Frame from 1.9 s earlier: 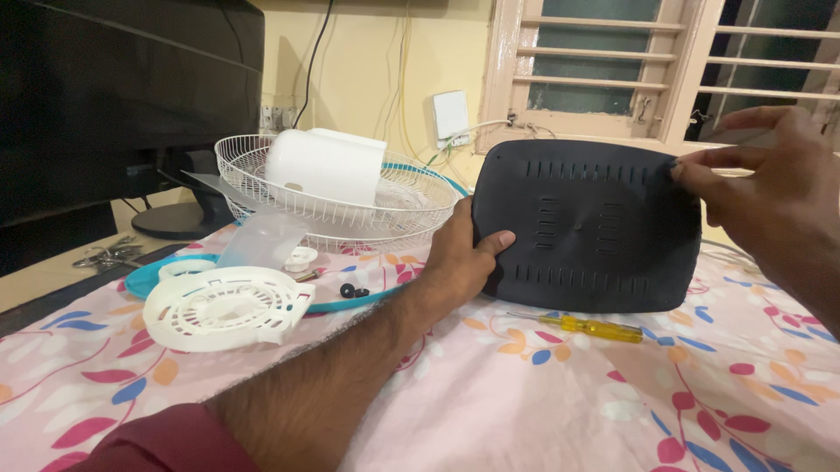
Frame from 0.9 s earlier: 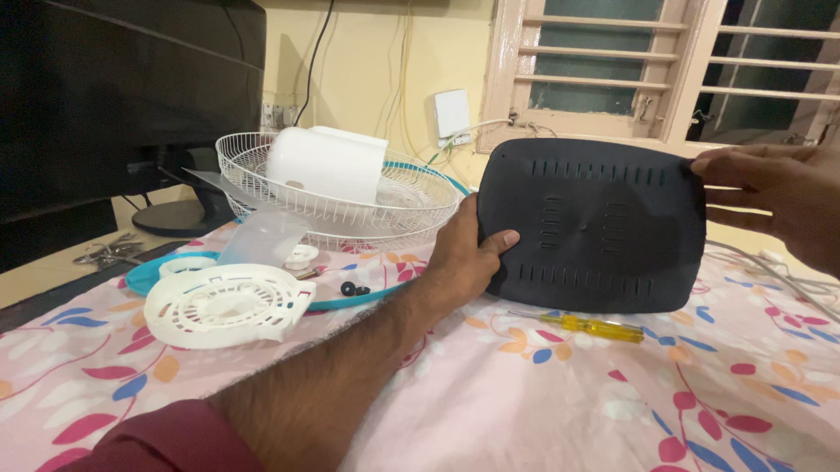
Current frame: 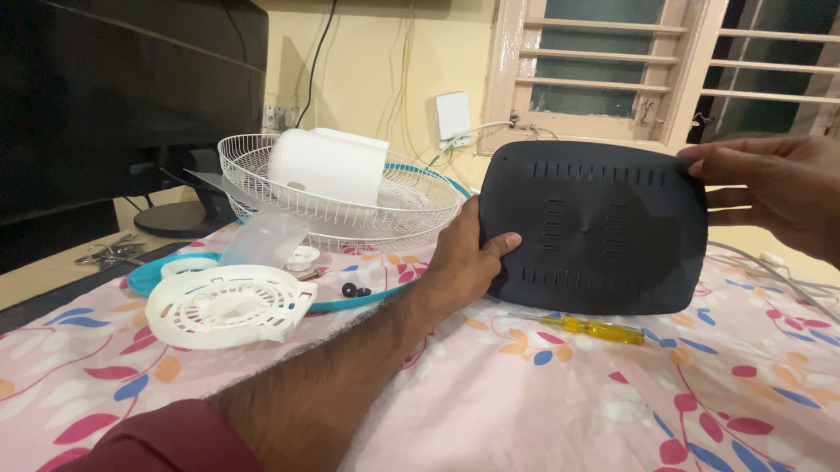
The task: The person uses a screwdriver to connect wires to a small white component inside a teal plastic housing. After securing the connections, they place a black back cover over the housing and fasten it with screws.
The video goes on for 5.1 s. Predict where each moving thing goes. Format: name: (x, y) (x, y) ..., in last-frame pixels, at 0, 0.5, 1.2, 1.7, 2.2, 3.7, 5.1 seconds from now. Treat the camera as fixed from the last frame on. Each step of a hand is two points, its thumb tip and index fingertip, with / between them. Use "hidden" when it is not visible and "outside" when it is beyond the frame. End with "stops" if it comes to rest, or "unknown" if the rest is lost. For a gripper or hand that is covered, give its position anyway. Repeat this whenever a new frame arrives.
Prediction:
yellow screwdriver: (584, 328) (584, 328) (584, 328) (584, 328) (584, 328) (727, 177) (707, 164)
left hand: (518, 233)/(494, 206) (515, 235)/(490, 207) (516, 235)/(490, 203) (516, 235)/(488, 202) (517, 234)/(492, 202) (518, 233)/(488, 227) (517, 235)/(491, 225)
right hand: (697, 153)/(683, 161) (696, 159)/(687, 153) (700, 168)/(690, 154) (694, 174)/(695, 167) (702, 184)/(706, 163) (733, 183)/(743, 182) (723, 163)/(726, 161)

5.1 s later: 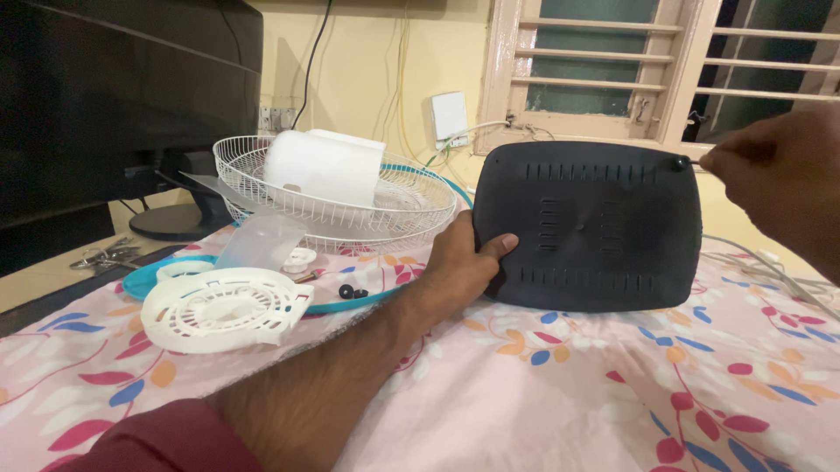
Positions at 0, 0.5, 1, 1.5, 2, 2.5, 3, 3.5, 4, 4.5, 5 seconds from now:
black vented fan base: (587, 227) (589, 226) (572, 222) (576, 224) (568, 218) (569, 225) stops
yellow screwdriver: (701, 164) (709, 167) (703, 173) (702, 163) (685, 164) (683, 166) (672, 169) (692, 171) (675, 170) (692, 174) (674, 170)
left hand: (513, 237)/(487, 227) (515, 237)/(486, 227) (502, 232)/(475, 219) (503, 235)/(480, 217) (574, 194)/(550, 113) (551, 214)/(554, 140) (552, 216)/(557, 138) (551, 213)/(556, 143) (551, 215)/(557, 143) (554, 216)/(558, 143) (554, 217)/(552, 138)
right hand: (716, 163)/(720, 161) (713, 176)/(719, 178) (712, 153)/(721, 186) (699, 147)/(707, 162) (692, 173)/(713, 173) (695, 165)/(709, 180) (683, 171)/(721, 202) (703, 159)/(710, 194) (688, 174)/(711, 192) (707, 159)/(702, 187) (673, 168)/(701, 176)

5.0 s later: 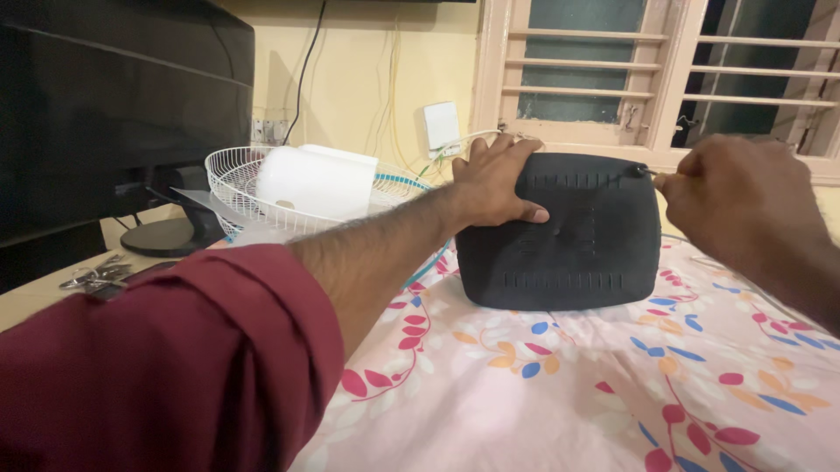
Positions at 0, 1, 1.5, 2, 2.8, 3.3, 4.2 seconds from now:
yellow screwdriver: (658, 174) (672, 171) (658, 168) (662, 169) (648, 282) (529, 307) (535, 333)
left hand: (543, 222)/(539, 145) (541, 220)/(539, 151) (543, 221)/(540, 148) (542, 219)/(538, 149) (533, 220)/(499, 131) (512, 251)/(484, 241) (295, 287)/(333, 284)
right hand: (657, 173)/(684, 180) (678, 153)/(689, 194) (675, 172)/(699, 179) (679, 165)/(687, 187) (634, 253)/(625, 268) (539, 320)/(539, 320) (526, 287)/(529, 288)

